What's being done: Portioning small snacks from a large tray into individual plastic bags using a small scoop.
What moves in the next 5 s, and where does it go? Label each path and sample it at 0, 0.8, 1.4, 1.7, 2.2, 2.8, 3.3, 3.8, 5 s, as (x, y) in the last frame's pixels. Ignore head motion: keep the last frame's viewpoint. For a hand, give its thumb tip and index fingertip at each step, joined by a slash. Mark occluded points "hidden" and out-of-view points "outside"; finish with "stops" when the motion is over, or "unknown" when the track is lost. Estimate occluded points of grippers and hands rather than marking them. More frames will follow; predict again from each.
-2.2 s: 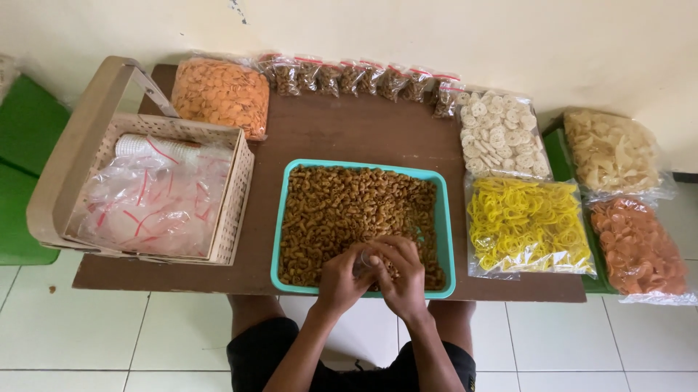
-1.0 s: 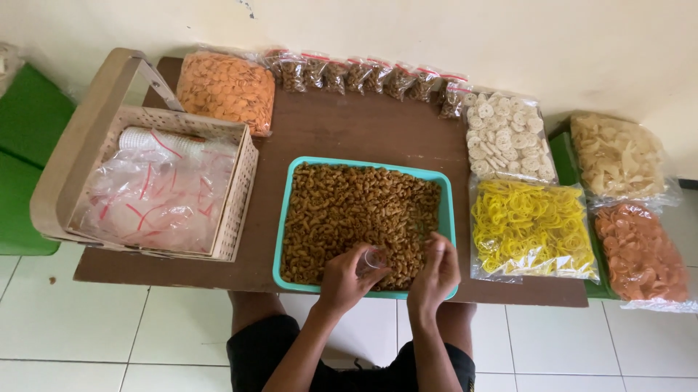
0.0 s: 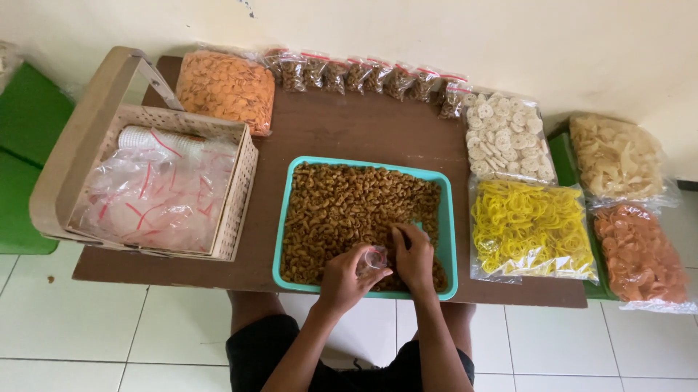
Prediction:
right hand: (393, 230)/(391, 227) (411, 228)/(410, 225) (407, 233)/(419, 222) (390, 233)/(391, 226) (418, 222)/(403, 218) (405, 225)/(401, 218) (385, 255)/(376, 243) (393, 238)/(403, 227) (395, 254)/(398, 238)

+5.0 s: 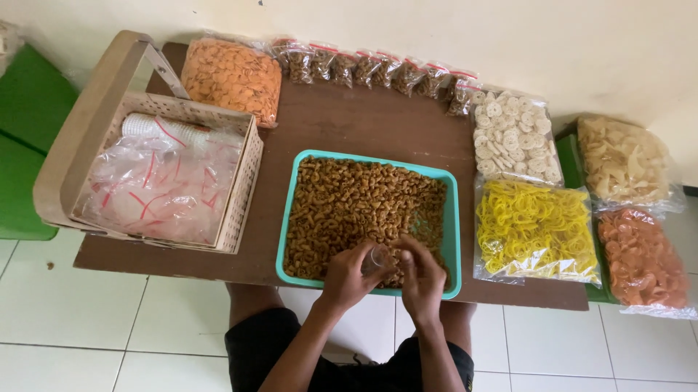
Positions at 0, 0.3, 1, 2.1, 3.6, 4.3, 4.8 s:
right hand: (401, 254)/(403, 238) (412, 239)/(426, 228) (409, 224)/(411, 222) (387, 227)/(392, 220) (393, 230)/(414, 215) (382, 228)/(385, 217) (383, 230)/(389, 231)

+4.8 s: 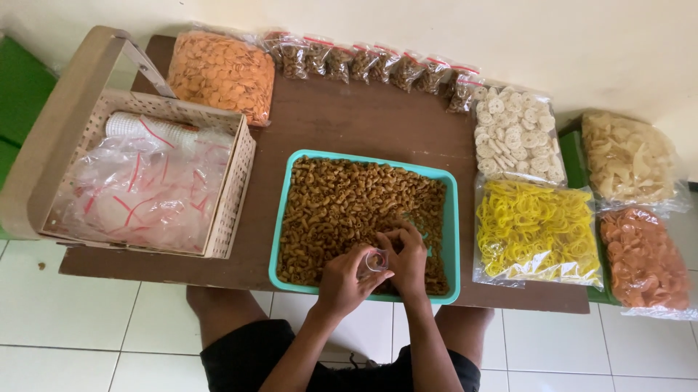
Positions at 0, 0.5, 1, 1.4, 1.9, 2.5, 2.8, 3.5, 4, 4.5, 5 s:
right hand: (378, 233)/(384, 235) (422, 233)/(414, 238) (404, 240)/(416, 229) (386, 239)/(387, 234) (411, 239)/(409, 236) (404, 240)/(415, 227) (392, 244)/(395, 242) (385, 261)/(384, 263) (393, 237)/(408, 226) (399, 239)/(399, 235) (398, 257)/(391, 248)

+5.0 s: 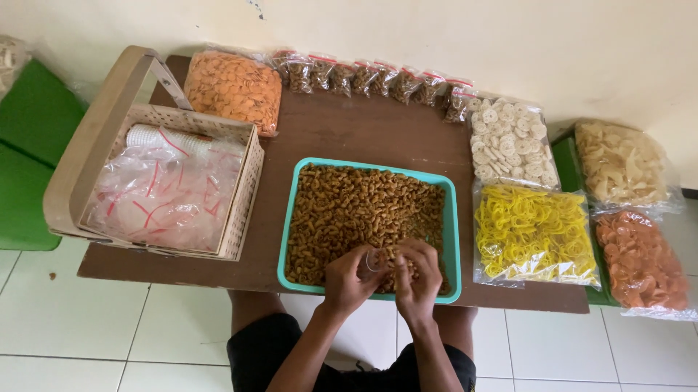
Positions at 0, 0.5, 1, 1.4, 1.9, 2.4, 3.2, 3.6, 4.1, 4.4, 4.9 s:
right hand: (401, 254)/(395, 247) (408, 239)/(420, 229) (397, 234)/(397, 235) (420, 235)/(417, 235) (412, 238)/(430, 226) (393, 237)/(394, 239) (434, 248)/(419, 241) (390, 258)/(387, 246) (387, 238)/(396, 229) (396, 235)/(395, 233) (413, 232)/(412, 230)

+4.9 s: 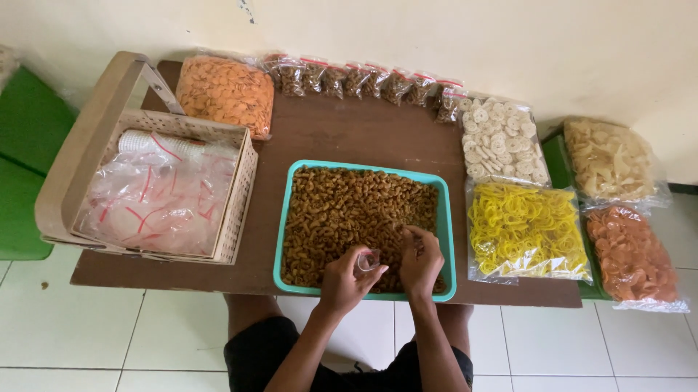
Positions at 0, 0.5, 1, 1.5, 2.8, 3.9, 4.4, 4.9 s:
right hand: (406, 231)/(406, 230) (399, 247)/(391, 243) (380, 238)/(392, 230) (385, 236)/(385, 236) (393, 251)/(386, 256) (406, 238)/(397, 236) (390, 253)/(384, 235) (372, 255)/(382, 248)

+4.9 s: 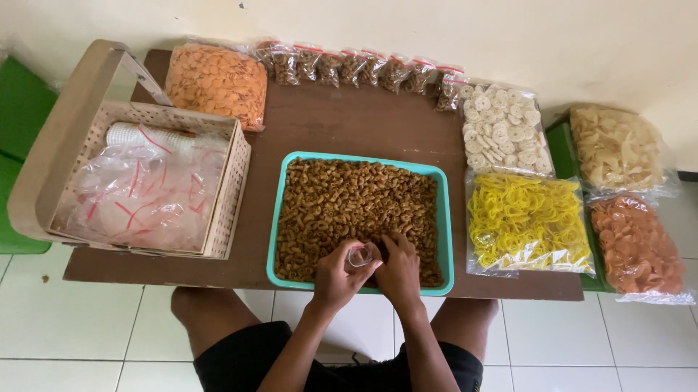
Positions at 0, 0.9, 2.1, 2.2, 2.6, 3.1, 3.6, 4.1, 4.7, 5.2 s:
right hand: (369, 247)/(380, 240) (388, 239)/(380, 243) (371, 250)/(375, 233) (371, 248)/(370, 239) (373, 245)/(373, 240) (376, 240)/(378, 238) (380, 240)/(377, 237) (392, 251)/(392, 244) (382, 235)/(382, 230) (370, 240)/(369, 237)

